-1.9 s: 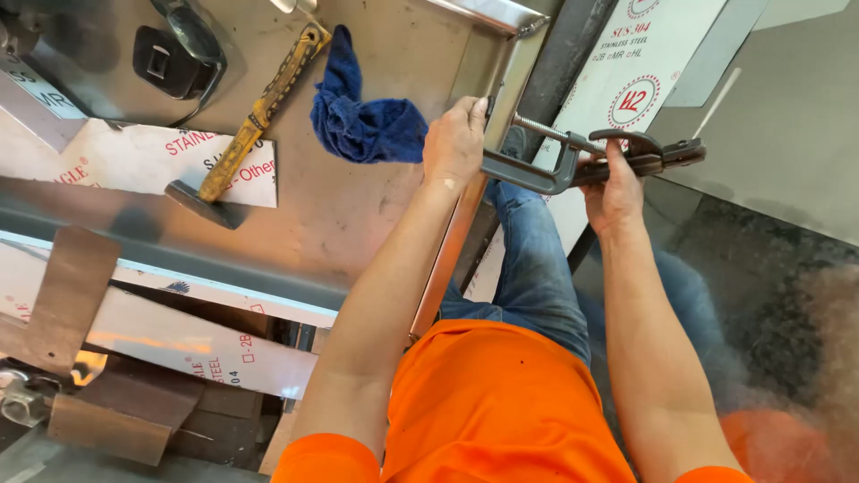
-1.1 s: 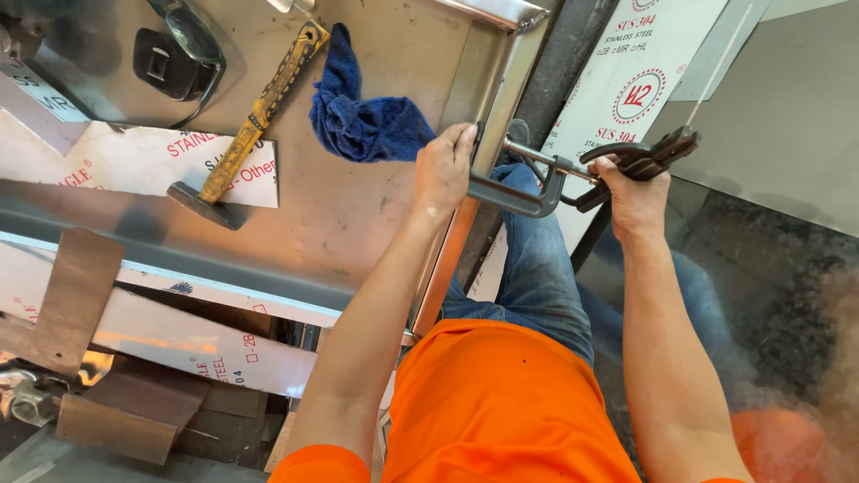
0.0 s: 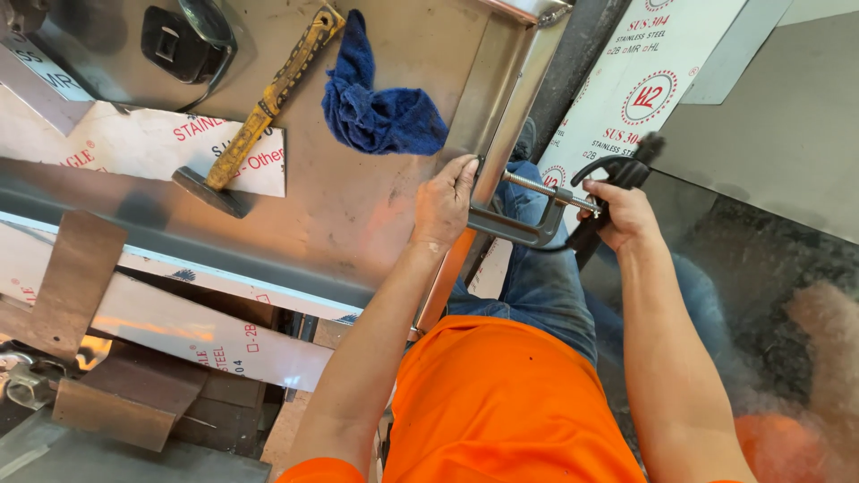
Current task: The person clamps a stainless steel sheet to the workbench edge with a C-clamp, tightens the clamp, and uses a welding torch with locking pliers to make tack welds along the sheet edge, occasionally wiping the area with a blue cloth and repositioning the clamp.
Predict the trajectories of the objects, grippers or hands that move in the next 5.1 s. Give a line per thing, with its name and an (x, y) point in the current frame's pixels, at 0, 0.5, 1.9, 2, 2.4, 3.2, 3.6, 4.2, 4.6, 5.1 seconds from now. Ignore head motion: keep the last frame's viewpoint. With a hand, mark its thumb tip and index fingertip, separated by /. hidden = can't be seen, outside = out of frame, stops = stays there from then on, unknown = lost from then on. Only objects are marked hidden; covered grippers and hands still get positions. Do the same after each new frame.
gray metal C-clamp: (514, 225) (512, 224) (513, 225) (514, 224) (512, 222) (511, 225) (511, 224) (517, 208) (524, 199) (523, 203)
welding electrode holder with rod: (623, 184) (648, 197) (633, 171) (626, 176) (654, 188) (679, 197) (625, 174) (649, 185) (652, 163) (653, 167)
left hand: (474, 163)/(473, 156) (473, 161)/(472, 156) (487, 165)/(474, 157) (484, 164)/(475, 157) (485, 159)/(476, 152) (474, 157)/(473, 156) (473, 158)/(474, 156) (488, 132)/(486, 131) (483, 123)/(480, 135) (489, 126)/(487, 125)
right hand: (588, 182)/(593, 182) (597, 199)/(611, 191) (593, 179)/(596, 173) (587, 192)/(594, 179) (599, 193)/(620, 184) (661, 183)/(638, 185) (592, 174)/(591, 176) (595, 189)/(607, 179) (605, 166)/(613, 160) (612, 165)/(619, 160)

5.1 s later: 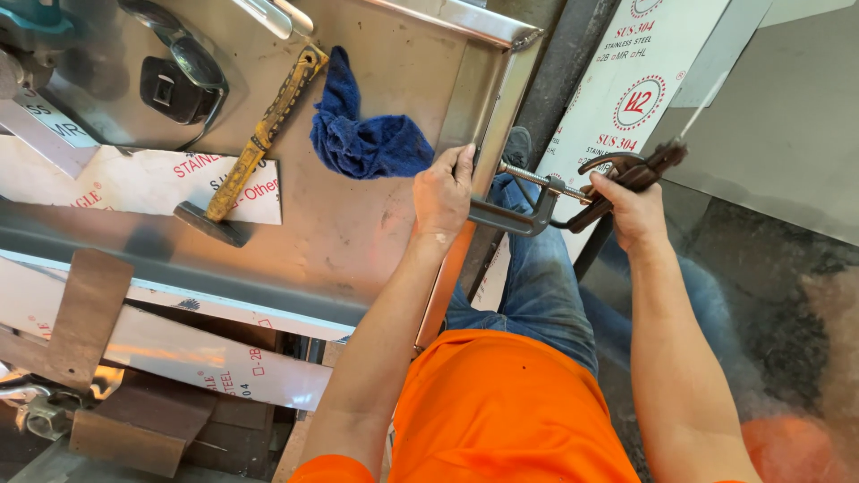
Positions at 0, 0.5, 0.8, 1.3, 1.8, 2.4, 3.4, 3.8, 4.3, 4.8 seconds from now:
welding electrode holder with rod: (636, 177) (625, 187) (625, 191) (618, 196) (622, 194) (618, 277) (498, 269) stops
left hand: (470, 148)/(469, 147) (469, 150)/(468, 150) (470, 151)/(468, 154) (470, 151)/(467, 153) (470, 151)/(467, 152) (471, 190)/(441, 167) (429, 279)/(463, 221) (429, 278)/(463, 221) (431, 276)/(463, 221) (433, 273)/(455, 217)
right hand: (596, 177)/(603, 172) (587, 197)/(584, 181) (581, 198)/(585, 182) (585, 190)/(583, 188) (599, 185)/(596, 187) (590, 295)/(614, 281) (482, 291)/(508, 284) stops

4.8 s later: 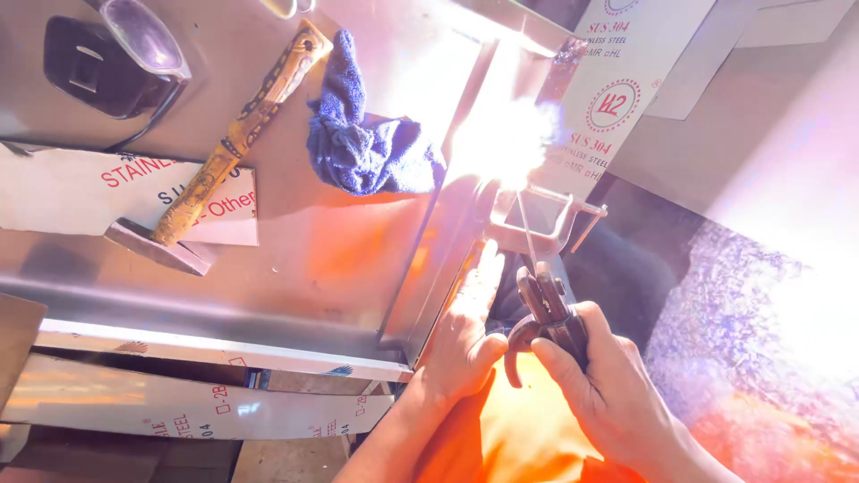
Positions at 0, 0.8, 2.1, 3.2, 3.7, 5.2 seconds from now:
gray metal C-clamp: (518, 235) (518, 235) (518, 235) (512, 234) (524, 242) (506, 275)
welding electrode holder with rod: (554, 317) (554, 315) (682, 355) (619, 207) (637, 220) (623, 234)
blue cloth: (365, 145) (365, 145) (479, 118) (489, 121) stops
left hand: (503, 341)/(491, 251) (503, 341)/(497, 253) (545, 192)/(555, 185) (524, 156)/(514, 127) (494, 184)/(477, 192) (484, 227)/(473, 216)
right hand: (544, 345)/(564, 339) (541, 342)/(560, 336) (664, 368)/(657, 362) (584, 222)/(588, 213) (602, 223)/(600, 209) (588, 238)/(585, 235)

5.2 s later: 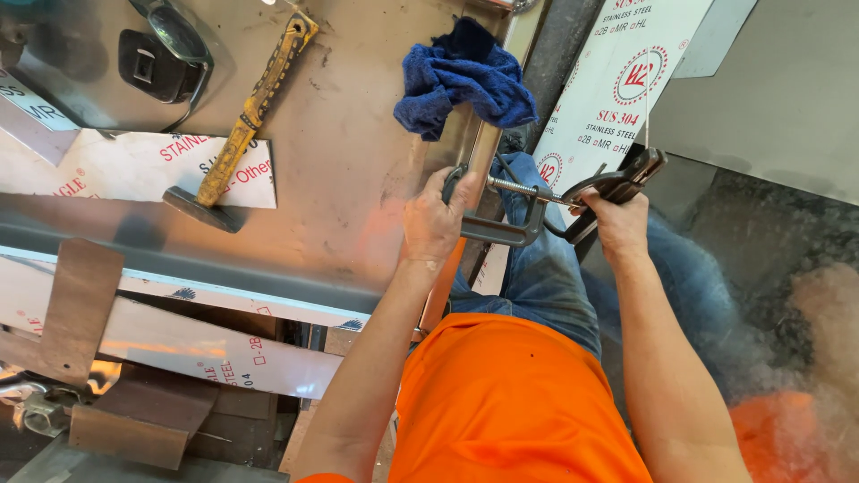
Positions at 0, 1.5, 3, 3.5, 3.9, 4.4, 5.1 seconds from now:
welding electrode holder with rod: (623, 184) (608, 199) (477, 281) (467, 281) stops
left hand: (461, 173)/(456, 167) (469, 180)/(458, 169) (421, 318)/(460, 241) (406, 309)/(459, 243) stops
right hand: (586, 191)/(584, 189) (576, 202)/(578, 198) (466, 311)/(490, 292) (449, 303)/(480, 278) stops

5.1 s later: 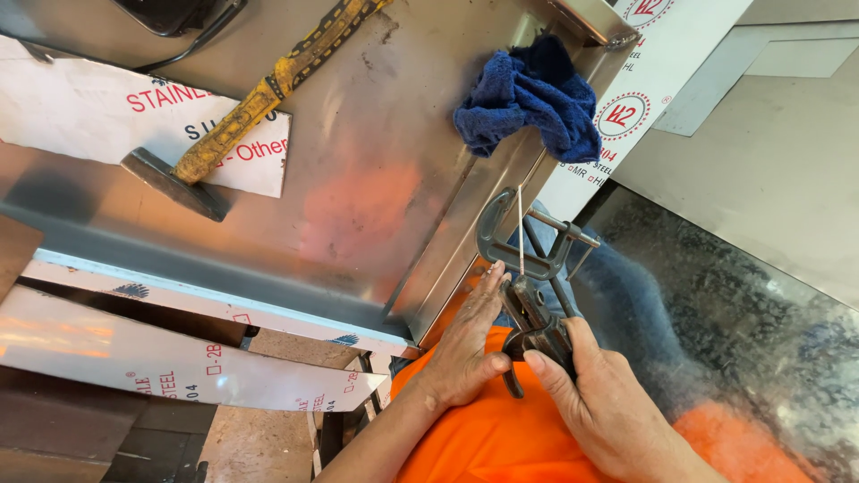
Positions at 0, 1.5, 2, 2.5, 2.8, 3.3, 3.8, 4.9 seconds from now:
welding electrode holder with rod: (541, 330) (540, 330) (540, 330) (547, 340) (617, 341) (574, 353) (553, 345) (682, 341)
left hand: (498, 363)/(502, 276) (497, 364)/(504, 275) (500, 361)/(503, 273) (509, 373)/(511, 277) (513, 188)/(511, 168) (522, 271)/(513, 287) (509, 352)/(517, 354) (529, 157)/(525, 147)
right hand: (530, 353)/(545, 327) (536, 358)/(547, 337) (537, 357)/(548, 339) (545, 367)/(551, 337) (605, 364)/(610, 362) (565, 378)/(574, 356) (549, 371)/(557, 346) (669, 351)/(660, 360)

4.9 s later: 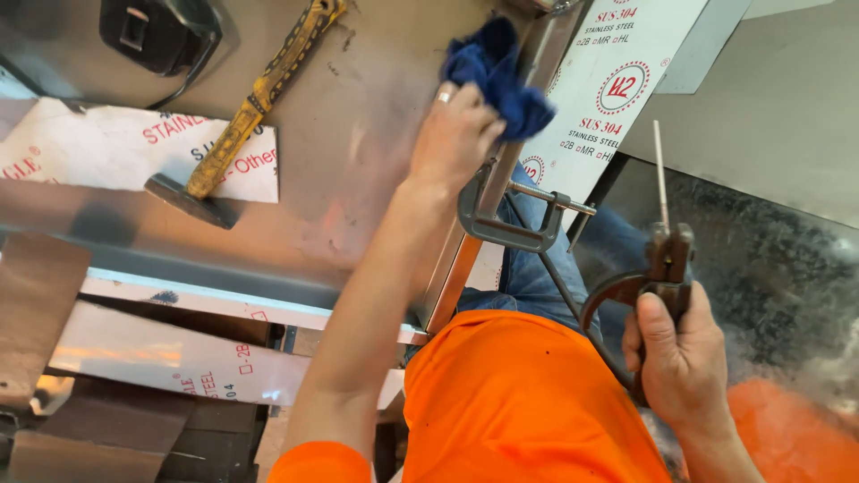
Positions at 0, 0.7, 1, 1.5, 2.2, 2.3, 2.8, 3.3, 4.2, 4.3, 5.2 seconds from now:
welding electrode holder with rod: (663, 284) (660, 266) (677, 260) (732, 259) (653, 241) (646, 243) (622, 231) (619, 217) (633, 221) (623, 220) (585, 210)
blue cloth: (497, 86) (488, 121) (491, 114) (491, 119) (493, 121) (494, 119) (385, 58) (368, 78) stops
left hand: (498, 133)/(493, 125) (495, 160)/(489, 155) (493, 153)/(486, 150) (490, 159)/(481, 153) (496, 161)/(486, 157) (492, 162)/(484, 156) (381, 89)/(369, 92) (476, 173)/(471, 172) (477, 179)/(474, 179) (477, 178)/(473, 178) (478, 177)/(471, 172)
right hand: (649, 295)/(647, 309) (647, 274)/(644, 285) (660, 271)/(655, 276) (722, 264)/(710, 263) (618, 239)/(624, 239) (608, 242)/(611, 242) (592, 224)/(591, 227) (596, 204)/(588, 206) (600, 219)/(607, 214) (581, 227)/(590, 203) (566, 225)/(575, 201)

